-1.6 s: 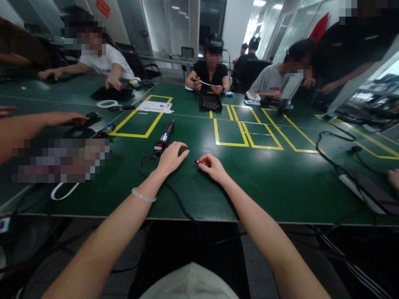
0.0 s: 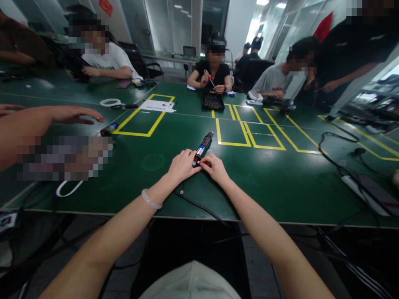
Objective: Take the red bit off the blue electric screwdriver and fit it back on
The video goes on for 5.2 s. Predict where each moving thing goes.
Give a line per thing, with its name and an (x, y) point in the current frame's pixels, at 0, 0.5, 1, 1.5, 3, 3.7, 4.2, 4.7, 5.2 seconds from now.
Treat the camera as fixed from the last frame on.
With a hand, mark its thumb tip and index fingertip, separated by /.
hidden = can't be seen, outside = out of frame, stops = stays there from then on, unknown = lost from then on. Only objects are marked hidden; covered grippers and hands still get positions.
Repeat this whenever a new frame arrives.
blue and black electric screwdriver: (201, 149) (199, 147) (173, 136) (170, 136) (169, 137) (169, 136) (191, 145) (203, 149) (202, 148)
small red bit: (199, 161) (194, 158) (172, 146) (172, 147) (201, 162) stops
left hand: (201, 167)/(197, 156) (198, 161)/(194, 149) (176, 146)/(167, 137) (173, 147)/(170, 143) (201, 164)/(203, 151) (172, 150)/(166, 140) (190, 161)/(189, 149) (202, 167)/(201, 153) (200, 162)/(199, 150)

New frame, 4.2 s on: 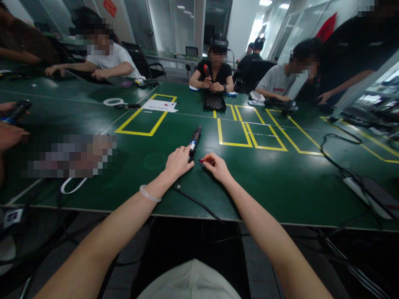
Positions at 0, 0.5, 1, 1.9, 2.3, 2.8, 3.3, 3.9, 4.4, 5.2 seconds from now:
blue and black electric screwdriver: (193, 145) (205, 149) (204, 148) (171, 134) (172, 134) (172, 134) (172, 134) (172, 134) (174, 137) (204, 150)
small red bit: (201, 160) (202, 161) (201, 158) (173, 144) (185, 151) (202, 162) (204, 158) (203, 160) stops
left hand: (192, 161)/(191, 148) (203, 167)/(202, 153) (202, 161)/(200, 150) (175, 145)/(170, 139) (177, 141)/(176, 138) (204, 157)/(208, 152) (205, 161)/(203, 159) (179, 145)/(173, 135) (176, 151)/(170, 145) (200, 168)/(199, 156)

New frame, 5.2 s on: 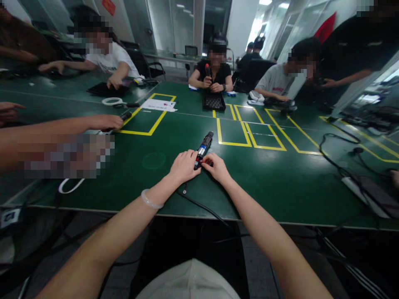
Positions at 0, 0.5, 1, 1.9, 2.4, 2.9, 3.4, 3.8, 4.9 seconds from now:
blue and black electric screwdriver: (203, 149) (203, 149) (185, 138) (171, 134) (171, 134) (171, 134) (171, 134) (170, 135) (199, 149)
small red bit: (202, 161) (200, 160) (182, 147) (185, 143) (202, 161) (203, 159) (202, 159) stops
left hand: (199, 167)/(198, 155) (201, 162)/(198, 152) (186, 149)/(180, 140) (185, 146)/(186, 143) (202, 160)/(206, 150) (203, 161)/(203, 158) (200, 155)/(198, 152) (173, 146)/(166, 138) (201, 166)/(195, 155)

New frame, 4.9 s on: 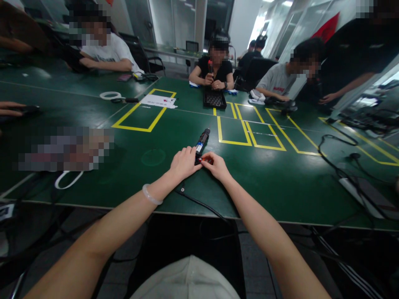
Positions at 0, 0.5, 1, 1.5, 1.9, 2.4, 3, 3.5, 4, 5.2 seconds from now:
blue and black electric screwdriver: (200, 146) (200, 146) (200, 146) (192, 140) (171, 133) (174, 131) (171, 134) (171, 134) (173, 134) (202, 148)
small red bit: (200, 159) (198, 159) (197, 157) (189, 151) (171, 142) (184, 149) (202, 158) stops
left hand: (201, 164)/(195, 152) (200, 161)/(195, 151) (199, 160)/(196, 150) (192, 153)/(186, 142) (174, 143)/(166, 136) (176, 139)/(173, 138) (203, 156)/(202, 156) (199, 154)/(198, 151) (176, 148)/(169, 140) (198, 165)/(199, 150)

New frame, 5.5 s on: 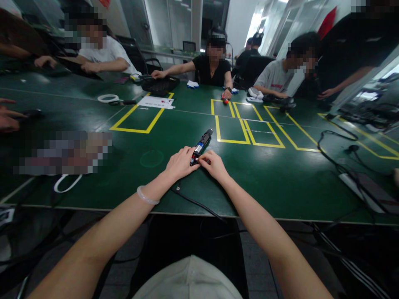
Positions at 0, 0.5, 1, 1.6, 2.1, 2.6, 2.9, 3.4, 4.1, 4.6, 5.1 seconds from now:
blue and black electric screwdriver: (199, 148) (198, 145) (168, 134) (165, 132) (163, 134) (163, 134) (163, 134) (164, 133) (199, 147) (200, 147) (184, 138)
small red bit: (196, 159) (194, 156) (165, 145) (162, 143) (195, 157) (199, 155) (198, 159) (198, 158) (198, 159) (195, 158) (180, 150)
left hand: (199, 164)/(197, 150) (196, 159)/(194, 147) (168, 147)/(165, 135) (164, 144)/(161, 142) (196, 154)/(200, 149) (199, 159)/(197, 156) (193, 152)/(193, 149) (166, 148)/(160, 137) (198, 164)/(196, 150) (198, 162)/(196, 150) (184, 151)/(178, 140)

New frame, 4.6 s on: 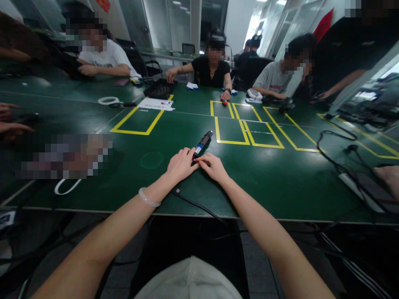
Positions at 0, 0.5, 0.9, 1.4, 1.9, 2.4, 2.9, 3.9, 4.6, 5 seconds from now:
blue and black electric screwdriver: (199, 148) (184, 139) (161, 133) (162, 135) (162, 135) (162, 135) (161, 134) (198, 148) stops
small red bit: (195, 159) (180, 151) (159, 143) (180, 148) (197, 160) (200, 158) (201, 158) (198, 159) stops
left hand: (198, 163)/(196, 151) (184, 152)/(178, 141) (164, 143)/(156, 136) (179, 141)/(181, 142) (198, 154)/(200, 151) (198, 158)/(198, 156) (165, 148)/(157, 140) (196, 166)/(195, 152) (198, 166)/(196, 152) (197, 162)/(196, 149)
right hand: (199, 162)/(195, 162) (203, 160)/(199, 161) (203, 160)/(200, 161) (202, 160)/(199, 160) (199, 161)/(202, 158) (202, 161)/(203, 160) (204, 161)/(202, 157) (200, 163)/(201, 163) (199, 162)/(199, 163) (199, 163)/(197, 162)

